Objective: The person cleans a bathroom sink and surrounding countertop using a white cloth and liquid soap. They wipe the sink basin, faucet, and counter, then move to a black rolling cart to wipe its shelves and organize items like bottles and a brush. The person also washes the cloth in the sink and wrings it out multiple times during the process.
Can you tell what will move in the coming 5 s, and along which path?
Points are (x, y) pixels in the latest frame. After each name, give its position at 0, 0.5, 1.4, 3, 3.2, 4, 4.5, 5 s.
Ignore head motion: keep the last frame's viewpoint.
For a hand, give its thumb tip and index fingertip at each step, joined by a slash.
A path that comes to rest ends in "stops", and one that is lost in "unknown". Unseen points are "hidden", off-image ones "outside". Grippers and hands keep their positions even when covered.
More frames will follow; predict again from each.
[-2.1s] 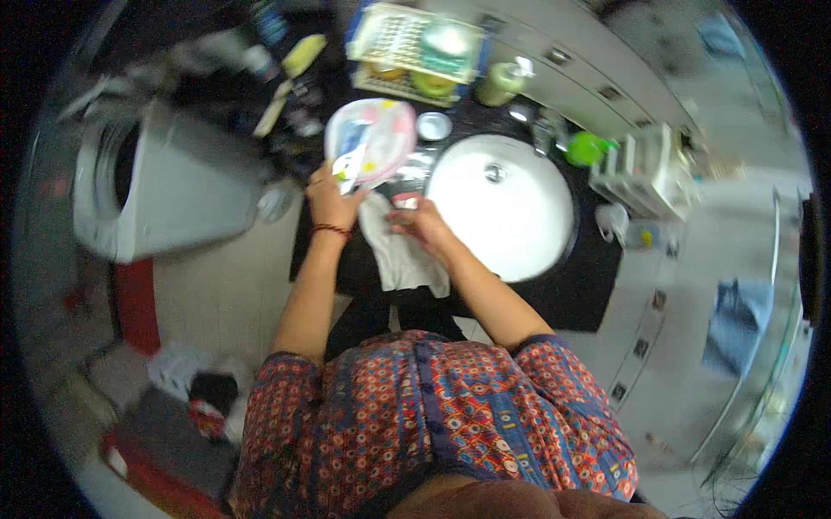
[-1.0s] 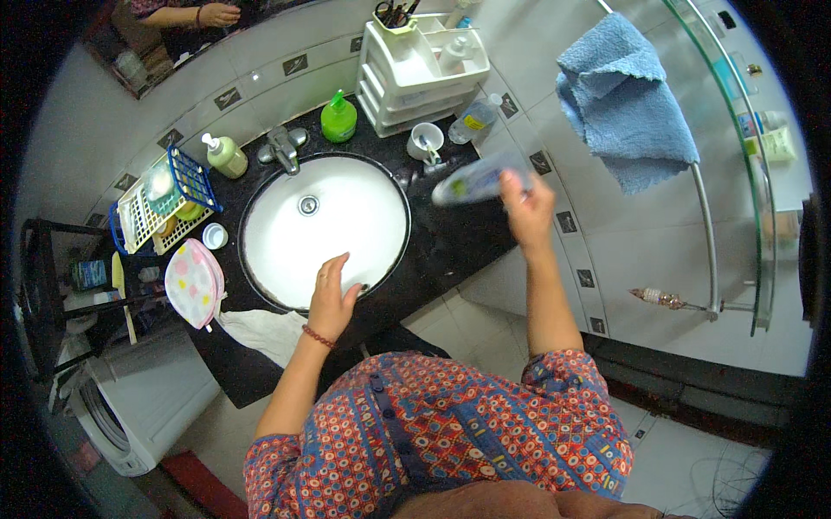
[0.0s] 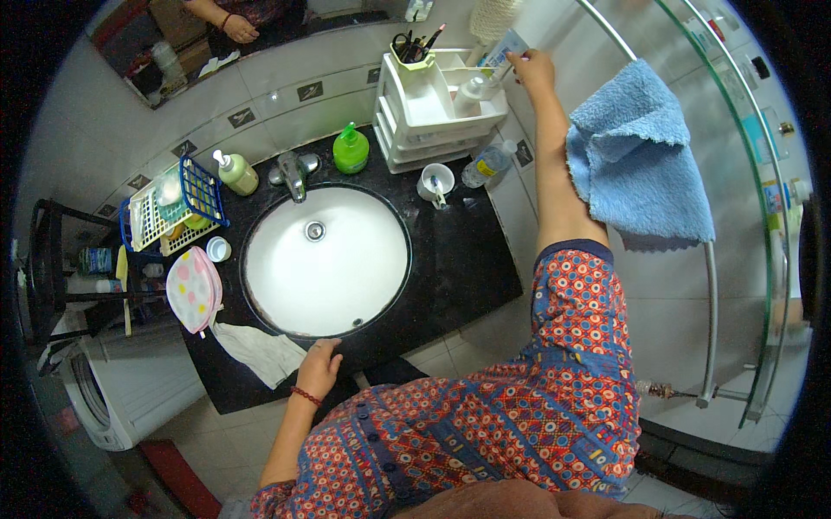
pink polka-dot mesh pouch: (193, 289) (193, 289) (201, 285) (203, 401) (196, 388) (208, 317) (207, 284) (199, 286)
white cloth: (261, 353) (261, 353) (261, 353) (221, 340) (260, 371) (242, 274) (314, 352) (450, 278)
small round white cap: (218, 248) (218, 248) (223, 245) (253, 205) stops
left hand: (338, 357)/(337, 343) (316, 346)/(313, 333) (196, 308)/(196, 304) (214, 424)/(211, 409) (204, 412)/(203, 399) (201, 343)/(198, 331) (200, 315)/(198, 314) (287, 502)/(328, 517)
right hand: (507, 53)/(515, 62) (499, 132)/(491, 139) (234, 261)/(236, 227) (219, 361)/(220, 359) (251, 380)/(245, 377) (231, 269)/(235, 247) (321, 362)/(306, 350) (452, 268)/(459, 256)

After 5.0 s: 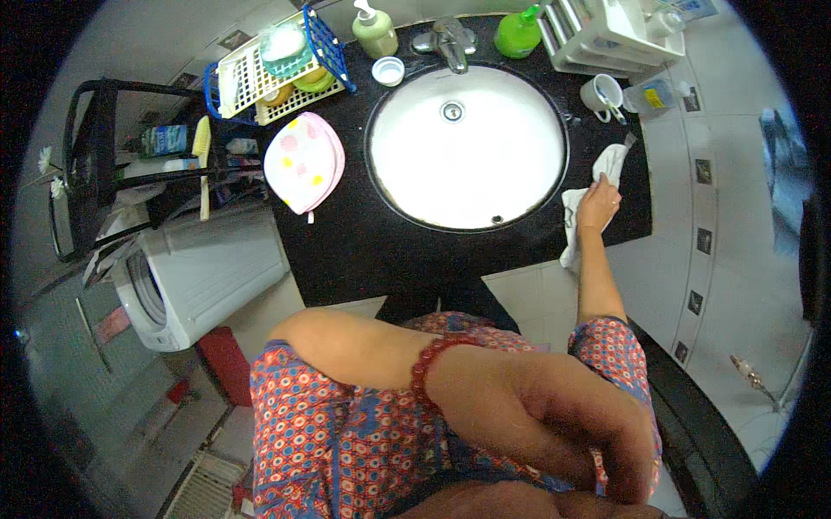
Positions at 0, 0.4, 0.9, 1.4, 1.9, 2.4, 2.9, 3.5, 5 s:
white cloth: (588, 195) (574, 200) (563, 162) (563, 169) (373, 234) (341, 236) (338, 243) stops
small white scrap: hidden hidden hidden hidden hidden (354, 202) (319, 235) (335, 169) (345, 168)
left hand: (588, 485)/(624, 486) (594, 464)/(632, 466) (648, 441)/(662, 440) (497, 291)/(501, 279) (356, 211)/(369, 206) (348, 243)/(326, 218) (338, 234)/(334, 228) (345, 179)/(340, 172) (351, 180)/(344, 174)
right hand: (594, 185)/(603, 174) (572, 204)/(581, 188) (565, 156)/(569, 141) (570, 148)/(569, 145) (431, 187)/(427, 174) (369, 195)/(370, 202) (340, 233)/(340, 233) (462, 137)/(467, 127) (489, 148)/(471, 149)

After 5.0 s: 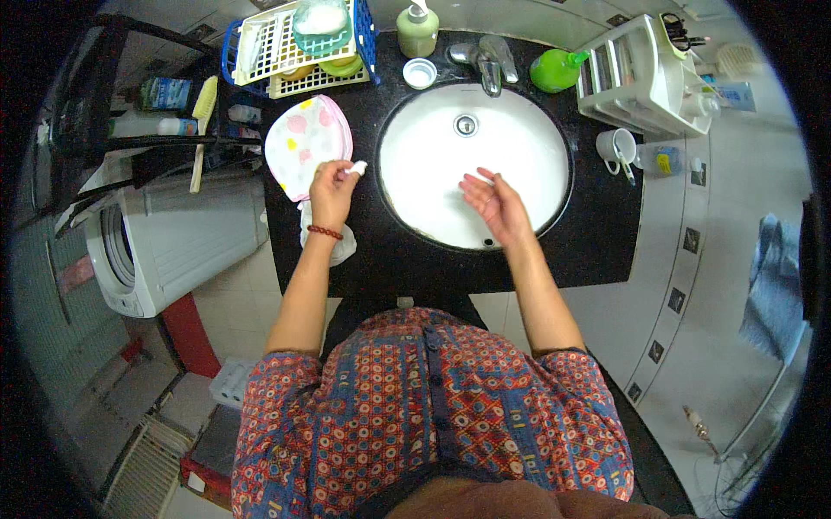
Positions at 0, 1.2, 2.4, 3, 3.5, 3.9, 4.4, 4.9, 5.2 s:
white cloth: (331, 241) (331, 241) (437, 228) (538, 243) (609, 183) (572, 204) (592, 204) (567, 133) (558, 77)
small white scrap: (357, 167) (302, 142) (321, 135) stops
left hand: (354, 176)/(349, 168) (292, 149)/(287, 143) (426, 220)/(440, 206) (523, 242)/(525, 223) (467, 234)/(470, 224) (458, 223)/(463, 220) (480, 192)/(481, 184) (568, 63)/(559, 42) (565, 51)/(565, 41)
right hand: (500, 174)/(481, 170) (537, 224)/(515, 216) (555, 232)/(564, 213) (548, 245)/(553, 229) (588, 187)/(610, 183) (553, 224)/(574, 208) (574, 224)/(589, 209) (546, 152)/(558, 134) (531, 88)/(543, 70)

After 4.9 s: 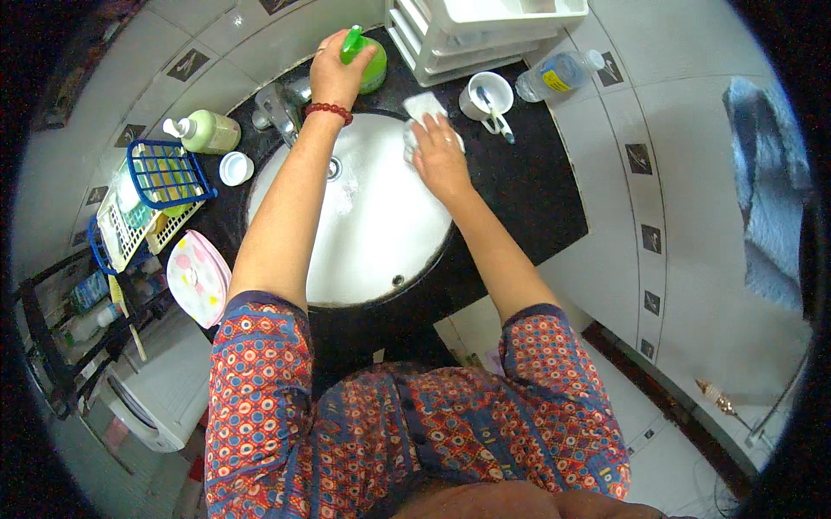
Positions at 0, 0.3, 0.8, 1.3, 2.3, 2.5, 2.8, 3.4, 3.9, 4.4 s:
white cloth: (426, 121) (388, 66) (360, 77) (374, 44) (372, 86) (378, 92) (371, 92) (460, 203) (460, 233) (343, 174)
bright green pump bottle: (365, 65) (343, 60) (292, 64) (309, 56) (320, 59) (324, 51) (340, 50) (357, 51) (348, 51) (348, 51)
left hand: (372, 49)/(352, 33) (337, 49)/(331, 38) (275, 36)/(274, 23) (294, 29)/(292, 17) (304, 32)/(304, 21) (315, 25)/(315, 15) (333, 20)/(331, 11) (351, 27)/(343, 19) (292, 179)/(293, 165) (282, 121)/(310, 119)
right hand: (416, 153)/(418, 127) (367, 94)/(368, 67) (358, 94)/(351, 79) (364, 71)/(362, 55) (351, 97)/(344, 81) (373, 105)/(368, 89) (364, 112)/(357, 94) (467, 211)/(479, 185) (480, 232)/(480, 211) (341, 143)/(334, 143)

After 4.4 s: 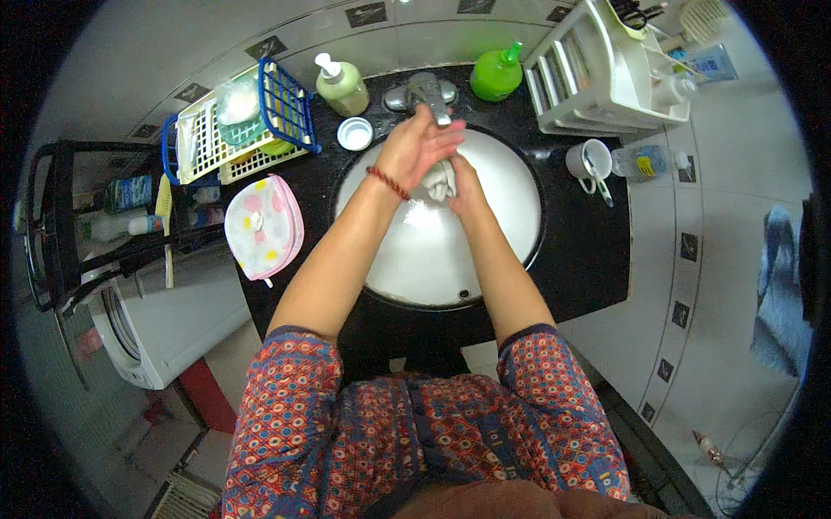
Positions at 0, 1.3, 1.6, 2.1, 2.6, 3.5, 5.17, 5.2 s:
white cloth: (439, 180) (421, 176) (447, 175) (432, 184) (419, 237) hidden (337, 180) (336, 170)
small round white cap: (355, 134) (355, 134) (355, 134) (355, 134) (355, 134) (355, 134) (296, 305) (292, 306)
left hand: (422, 110)/(446, 120) (411, 170)/(408, 153) (434, 169)/(434, 157) (418, 184)/(425, 169) (428, 214)/(430, 207) (400, 208)/(405, 213) (289, 301)/(283, 310) (289, 294)/(282, 301)
right hand: (450, 152)/(440, 149) (422, 154)/(426, 142) (454, 153)/(460, 147) (462, 170)/(462, 146) (434, 221)/(409, 220) (391, 247)/(408, 236) (340, 190)/(335, 176) (340, 188)/(336, 174)

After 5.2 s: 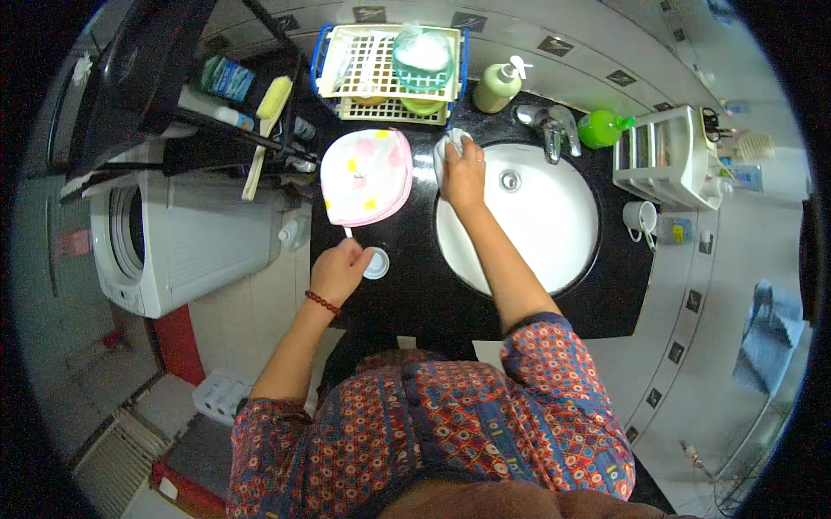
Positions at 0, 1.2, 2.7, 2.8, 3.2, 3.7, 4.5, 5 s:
white cloth: (451, 151) (466, 129) (463, 160) (462, 161) (459, 136) (435, 143) (433, 267) (369, 258)
small round white cap: (374, 263) (374, 263) (374, 263) (374, 263) (374, 263) (374, 263) (374, 263) (302, 290)
pale green pump bottle: (499, 86) (516, 74) hidden (488, 87) stops
cream and blue two-tier soap rack: (390, 70) (390, 70) (390, 70) (390, 70) (398, 71) (411, 83) stops
left hand: (374, 250)/(360, 256) (517, 51)/(519, 45) (500, 58)/(496, 26) (475, 46)/(466, 12) (332, 63)/(317, 60) (337, 112)/(315, 91) (383, 217)/(382, 181) (315, 297)/(308, 272)
right hand: (449, 167)/(448, 154) (464, 151)/(458, 135) (469, 178)/(468, 161) (470, 178)/(469, 161) (467, 153)/(466, 138) (438, 164)/(437, 148) (440, 295)/(422, 275) (350, 305)/(334, 277)

